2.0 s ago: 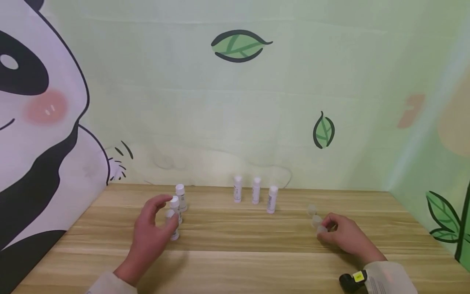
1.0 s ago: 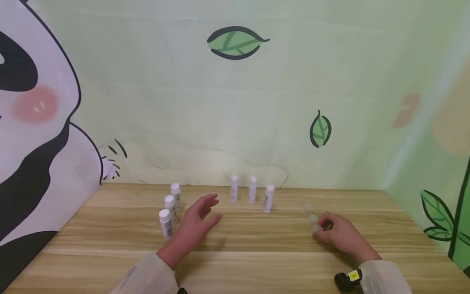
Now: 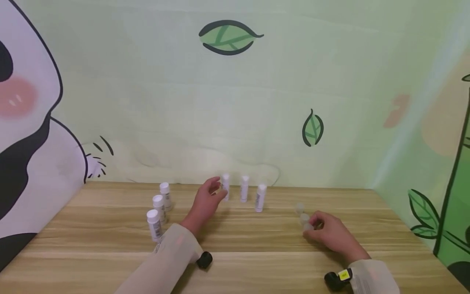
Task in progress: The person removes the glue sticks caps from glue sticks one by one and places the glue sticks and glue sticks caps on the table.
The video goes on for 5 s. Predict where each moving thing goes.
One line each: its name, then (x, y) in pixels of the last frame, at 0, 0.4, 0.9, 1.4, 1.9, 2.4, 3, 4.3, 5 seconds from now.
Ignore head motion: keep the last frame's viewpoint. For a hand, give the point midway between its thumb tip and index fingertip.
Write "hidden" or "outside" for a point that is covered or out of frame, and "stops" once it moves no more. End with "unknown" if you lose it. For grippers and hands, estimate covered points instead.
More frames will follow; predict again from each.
white glue stick: (226, 188) (226, 188) (226, 188) (226, 188) (226, 190) (231, 198) (234, 218) (237, 256) (237, 257)
translucent glue stick cap: (226, 177) (226, 177) (226, 177) (226, 177) (226, 179) (231, 186) (235, 205) (238, 241) (239, 241)
left hand: (222, 180) (224, 179) (225, 179) (225, 180) (227, 182) (231, 189) (234, 207) (238, 240) (240, 241)
right hand: (297, 222) (298, 222) (298, 223) (298, 222) (297, 220) (286, 210) (258, 215) (232, 235) (232, 236)

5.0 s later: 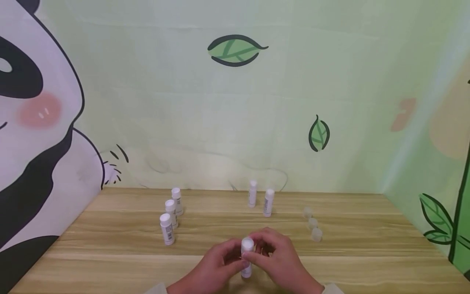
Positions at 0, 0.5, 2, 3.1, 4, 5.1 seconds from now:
white glue stick: (246, 260) (247, 261) (204, 248) (159, 250) stops
translucent glue stick cap: (248, 243) (249, 242) (286, 238) (323, 245) stops
left hand: (249, 244) (249, 245) (207, 236) (165, 236) (165, 234) (197, 232)
right hand: (241, 239) (242, 237) (276, 231) (311, 237) stops

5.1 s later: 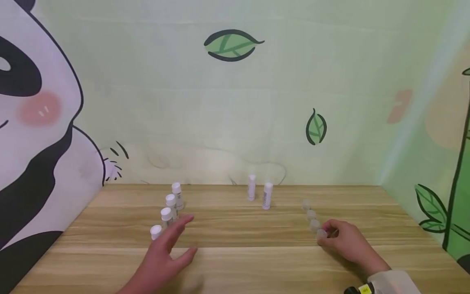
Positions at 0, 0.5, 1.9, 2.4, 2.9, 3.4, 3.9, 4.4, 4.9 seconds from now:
left hand: (197, 225) (217, 219) (242, 194) (245, 189) (246, 185) (248, 181) (249, 182) stops

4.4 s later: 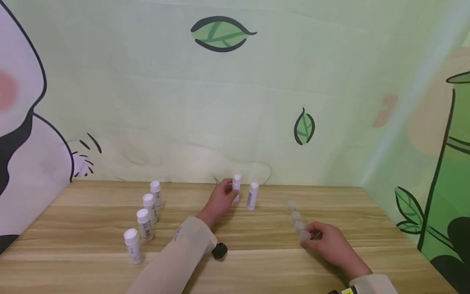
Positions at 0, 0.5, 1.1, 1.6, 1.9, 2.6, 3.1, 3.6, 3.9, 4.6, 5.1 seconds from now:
white glue stick: (236, 189) (236, 191) (238, 205) (232, 220) (232, 228) (230, 239) (226, 248) (227, 249) (228, 249) (226, 248) (208, 245)
translucent glue stick cap: (237, 177) (236, 180) (240, 192) (233, 205) (233, 214) (231, 224) (228, 232) (229, 234) (230, 234) (237, 226) (249, 227)
left hand: (235, 182) (235, 184) (238, 197) (232, 209) (232, 216) (231, 225) (228, 234) (229, 236) (229, 235) (227, 233) (209, 232)
right hand: (294, 230) (293, 230) (281, 218) (268, 220) (253, 222) (229, 220) (223, 226) (224, 227) (224, 226) (231, 217) (241, 220)

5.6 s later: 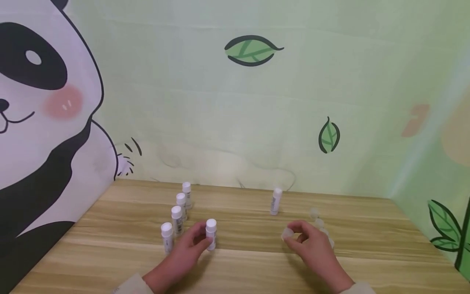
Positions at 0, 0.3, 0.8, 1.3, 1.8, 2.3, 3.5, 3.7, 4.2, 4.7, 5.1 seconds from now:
white glue stick: (211, 234) (204, 231) (199, 227) stops
translucent glue stick cap: (288, 234) (298, 236) (303, 239) stops
left hand: (213, 225) (207, 220) (199, 216) (198, 217) (199, 212) (199, 201) (247, 209) (253, 207) (263, 198) (270, 193) (274, 195)
right hand: (279, 226) (288, 228) (293, 231) stops

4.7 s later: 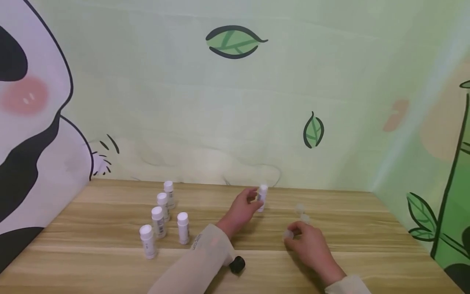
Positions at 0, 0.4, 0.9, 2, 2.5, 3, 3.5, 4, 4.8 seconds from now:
white glue stick: (261, 199) (262, 199) (260, 200) (250, 240) (238, 265) (235, 269) (235, 268) (233, 266) (186, 252)
translucent glue stick cap: (264, 188) (264, 189) (262, 190) (252, 225) (239, 247) (237, 251) (237, 251) (248, 241) (293, 250)
left hand: (256, 190) (260, 191) (258, 192) (249, 228) (238, 250) (235, 252) (236, 252) (233, 249) (190, 238)
right hand: (280, 228) (280, 228) (281, 225) (247, 224) (232, 240) (230, 245) (230, 244) (239, 232) (281, 239)

